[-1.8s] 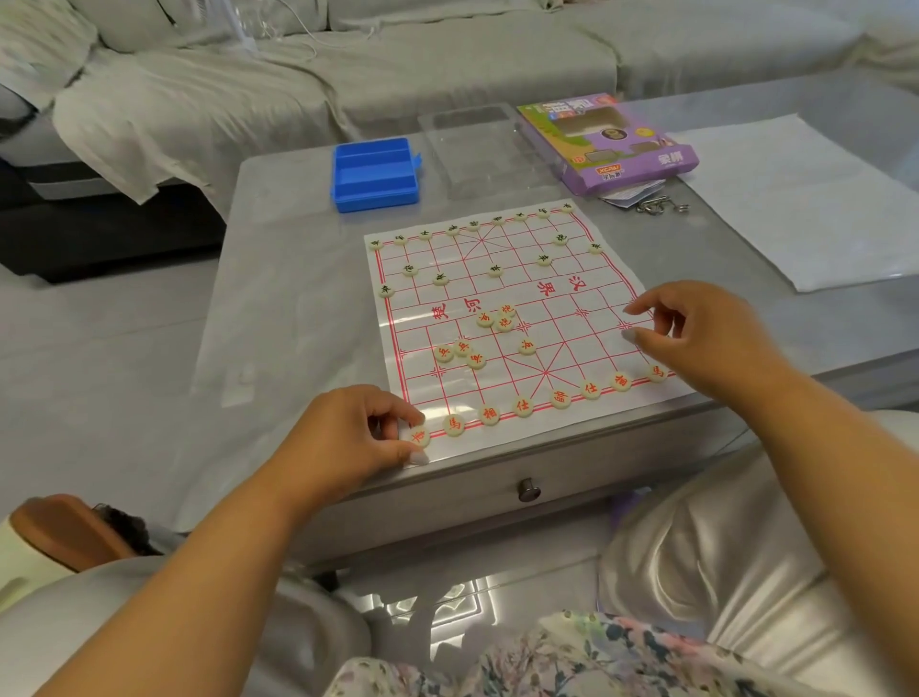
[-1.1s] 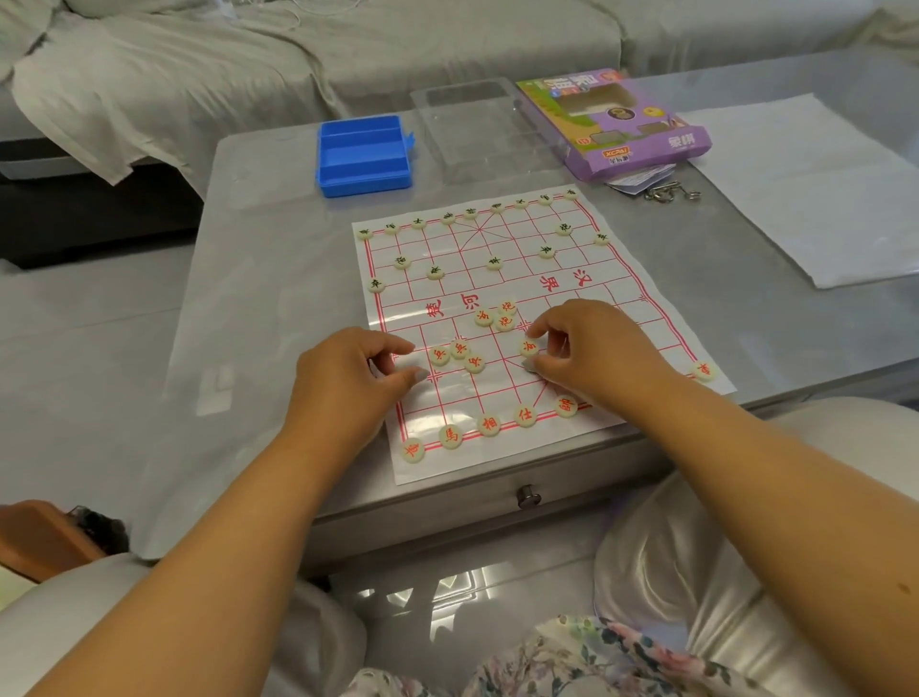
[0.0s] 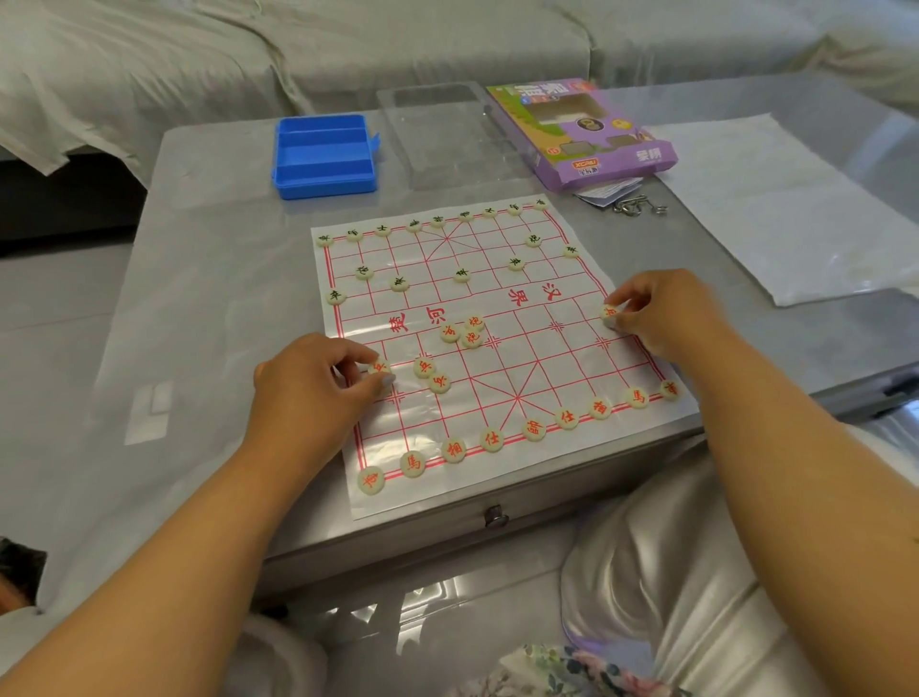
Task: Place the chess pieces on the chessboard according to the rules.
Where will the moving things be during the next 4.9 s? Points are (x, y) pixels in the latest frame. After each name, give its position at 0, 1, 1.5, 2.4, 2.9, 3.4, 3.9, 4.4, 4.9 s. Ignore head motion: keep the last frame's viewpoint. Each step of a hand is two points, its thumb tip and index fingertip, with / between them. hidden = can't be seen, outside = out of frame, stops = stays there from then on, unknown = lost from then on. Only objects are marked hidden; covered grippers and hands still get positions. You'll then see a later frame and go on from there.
round red soldier chess piece: (378, 368) (386, 378) (386, 378) (386, 378) (388, 379) (388, 377) (389, 377) (357, 361) (343, 367)
round red soldier chess piece: (438, 382) (438, 382) (541, 307) hidden hidden hidden hidden (553, 328) (553, 328)
round red soldier chess piece: (449, 333) (449, 333) (449, 333) (449, 333) (458, 346) (497, 338) hidden hidden hidden
left hand: (394, 366)/(378, 352) (400, 373)/(388, 360) (401, 373)/(389, 360) (401, 374)/(390, 359) (401, 374)/(388, 360) (402, 374)/(390, 363) (402, 374)/(390, 361) (369, 358)/(356, 343) (350, 367)/(341, 352)
right hand: (600, 313)/(605, 299) (451, 365)/(443, 342) (527, 306)/(533, 293) (469, 345)/(466, 312) (444, 343)/(450, 320) (486, 341)/(487, 321) (461, 342)/(463, 322) (415, 373)/(413, 345) (411, 355)/(414, 332)

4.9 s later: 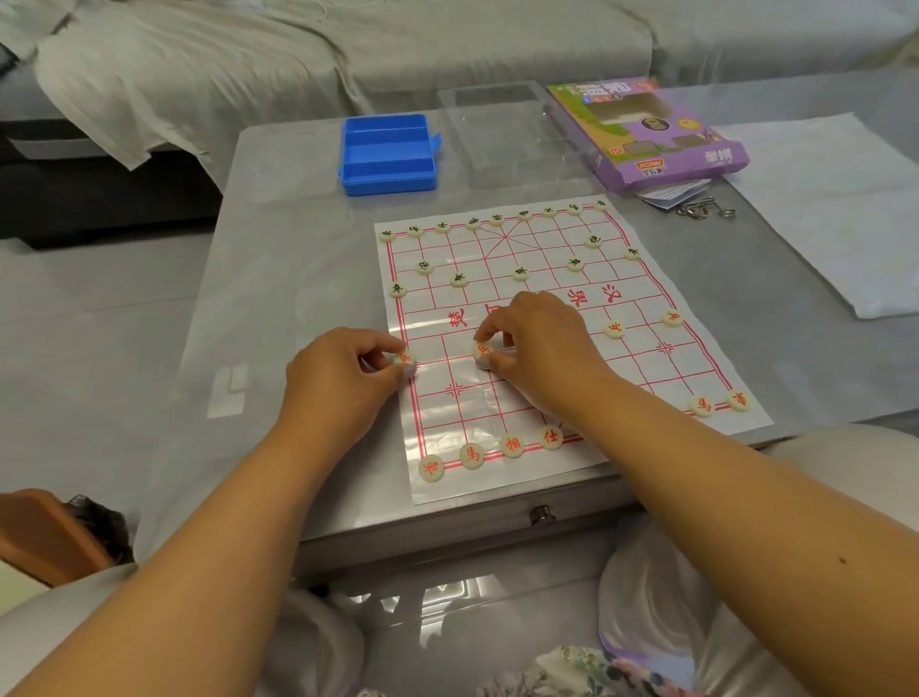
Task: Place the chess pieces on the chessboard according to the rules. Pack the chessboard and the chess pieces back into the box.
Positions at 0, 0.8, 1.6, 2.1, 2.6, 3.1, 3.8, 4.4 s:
round red cannon chess piece: (531, 338) (531, 338) (525, 342) (453, 389) stops
round red cannon chess piece: (533, 320) (533, 320) (533, 320) (533, 320) (533, 320) (561, 300) (661, 341) (666, 345)
left hand: (413, 358)/(404, 344) (369, 326)/(378, 351) (362, 327)/(376, 358) (362, 327)/(376, 357) (386, 325)/(401, 372) (390, 326)/(402, 346) (382, 326)/(401, 344) (382, 327)/(402, 344)
right hand: (470, 350)/(473, 327) (528, 343)/(542, 321) (508, 342)/(518, 324) (440, 385)/(443, 361) (522, 307)/(542, 295) (547, 294)/(558, 282) (649, 340)/(654, 330) (654, 344)/(659, 330)

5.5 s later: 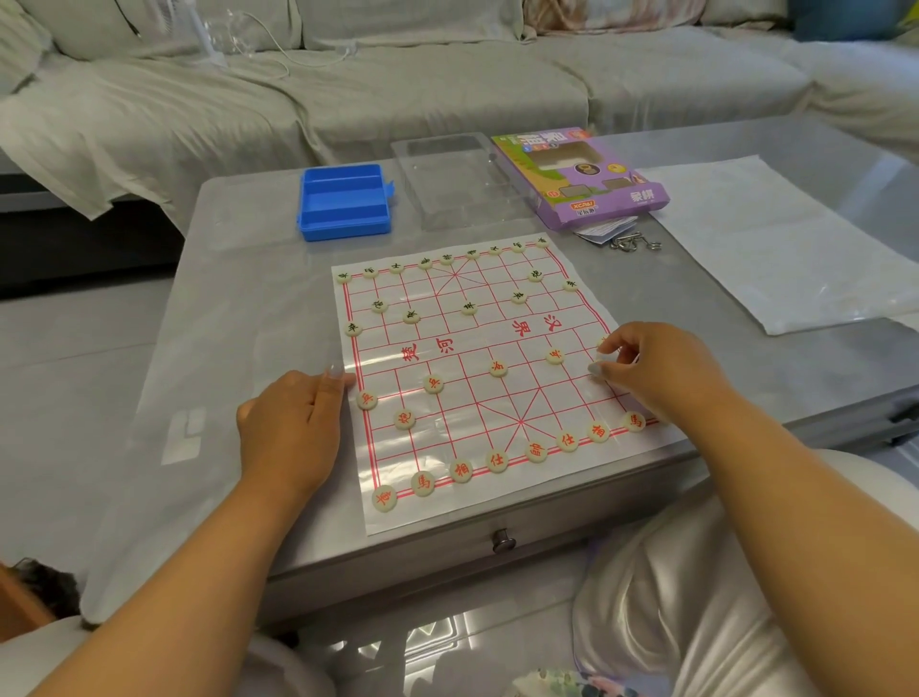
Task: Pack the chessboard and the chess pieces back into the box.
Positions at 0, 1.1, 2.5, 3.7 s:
blue plastic case with clear lid: (345, 201) (345, 201) (347, 189) (358, 176)
left hand: (333, 366)/(355, 382) (303, 235)/(310, 249) (199, 179)/(236, 169) (332, 190)/(330, 179)
right hand: (587, 357)/(599, 345) (415, 231)/(422, 235) (381, 201)/(387, 185) (391, 173)/(402, 139)

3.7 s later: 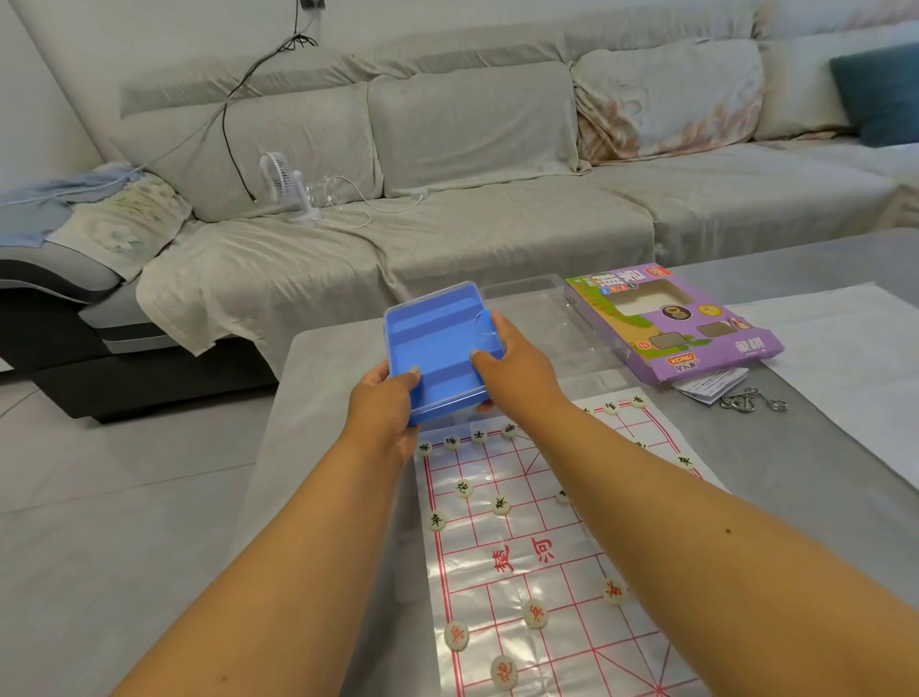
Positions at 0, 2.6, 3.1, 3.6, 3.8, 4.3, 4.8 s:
blue plastic case with clear lid: (444, 349) (522, 364) (504, 361) (475, 358) (510, 339) (582, 286) (547, 302)
clear plastic packaging tray: (546, 323) (546, 323) (546, 323) (546, 323) (546, 323) (532, 336) (427, 343)
folded white paper leaflet: (712, 384) (704, 384) (674, 316) (566, 311) (566, 311) (566, 311) (463, 339)
left hand: (419, 369)/(417, 356) (503, 371)/(491, 366) (487, 367)/(470, 365) (455, 360)/(449, 357) (484, 339)/(479, 339) (519, 360)/(529, 358) (396, 376)/(364, 382)
right hand: (479, 351)/(488, 313) (690, 374)/(696, 374) (659, 344)/(657, 336) (565, 322)/(568, 318) (538, 325)/(551, 337) (617, 287)/(627, 289) (576, 299)/(579, 301)

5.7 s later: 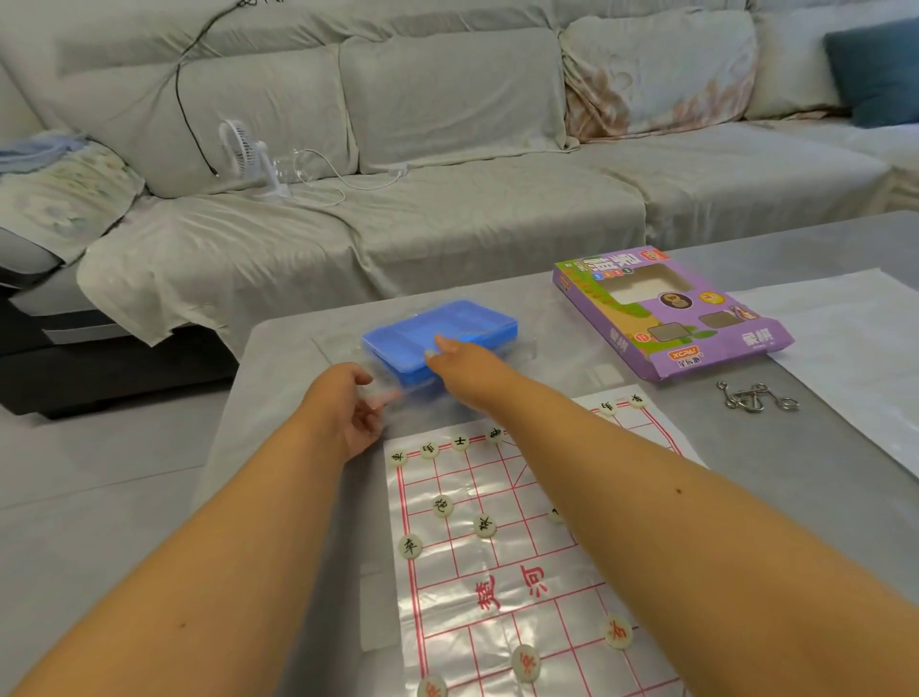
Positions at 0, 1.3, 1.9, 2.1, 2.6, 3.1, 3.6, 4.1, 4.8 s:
blue plastic case with clear lid: (439, 338) (547, 288) (583, 288) (584, 293) (571, 299) (564, 293) (573, 302) stops
clear plastic packaging tray: (428, 362) (553, 312) (597, 312) (599, 317) (587, 321) (574, 318) (583, 325) stops
bunch of metal puzzle rings: (744, 398) (744, 398) (744, 398) (748, 394) (839, 315) (661, 334) (622, 370) (622, 366) (625, 374)
small metal puzzle piece: (784, 402) (784, 402) (784, 402) (784, 402) (784, 402) (770, 403) (757, 404) (746, 404) (731, 302)
left hand: (371, 387)/(372, 386) (497, 310)/(523, 314) (544, 309)/(554, 306) (548, 315)/(556, 311) (542, 318)/(545, 314) (557, 327)/(560, 337) (552, 325)/(559, 322) (553, 321)/(561, 316) (557, 330)/(565, 322)
right hand: (442, 350)/(451, 333) (658, 264)/(638, 293) (709, 385)/(731, 362) (727, 381)/(738, 374) (775, 318)/(796, 338) (595, 353)/(586, 342) (639, 287)/(620, 286) (740, 396)/(756, 385) (708, 301)/(713, 299)

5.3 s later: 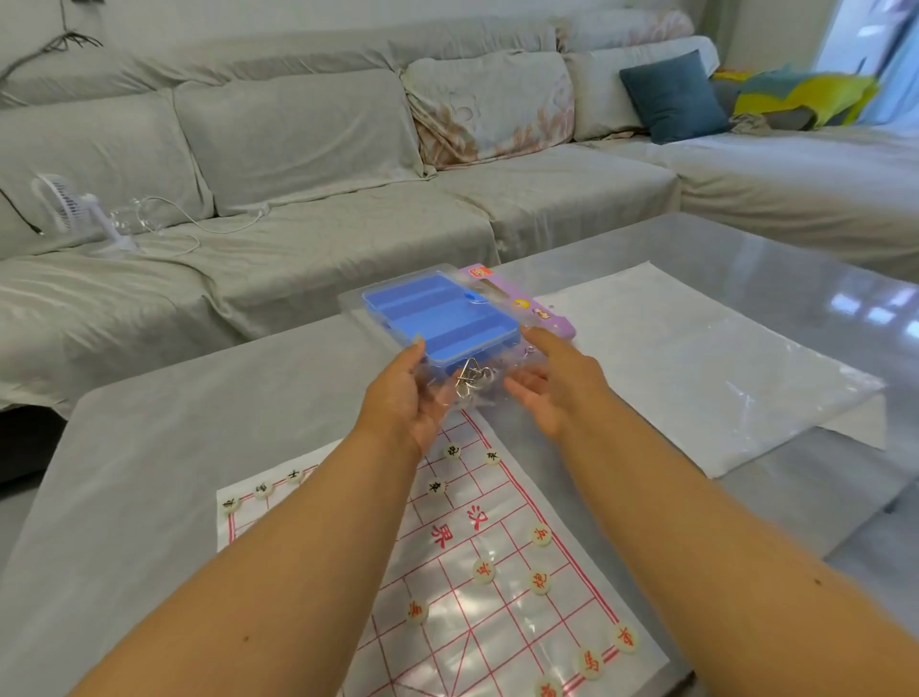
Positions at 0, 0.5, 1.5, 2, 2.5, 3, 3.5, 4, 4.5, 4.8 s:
blue plastic case with clear lid: (439, 318) (575, 313) (598, 320) (620, 336) (611, 355) (607, 357) (602, 352) (590, 346) (569, 349) (557, 337)
clear plastic packaging tray: (452, 333) (595, 328) (622, 340) (648, 352) (631, 370) (627, 373) (621, 365) (611, 360) (592, 361) (578, 348)
bunch of metal puzzle rings: (472, 379) (598, 367) (657, 371) (728, 381) (707, 395) (700, 398) (677, 395) (643, 394) (599, 387) (581, 369)
purple cardboard chess box: (514, 303) (514, 303) (504, 296) (511, 292) (530, 291) (526, 292) (522, 289) (525, 289) (552, 298) (539, 297)
left hand: (432, 340)/(444, 342) (472, 348)/(486, 367) (459, 342)/(460, 341) (435, 311)/(442, 325) (449, 308)/(464, 300) (496, 347)/(484, 316) (473, 358)/(491, 327) (484, 351)/(504, 316) (510, 372)/(521, 343) (501, 324)/(502, 322)
right hand: (516, 332)/(531, 345) (620, 340)/(623, 335) (673, 337)/(667, 333) (731, 342)/(708, 336) (707, 361)/(699, 359) (701, 365)/(690, 363) (685, 360)/(679, 357) (658, 361)/(657, 359) (614, 352)/(604, 352) (621, 341)/(601, 344)

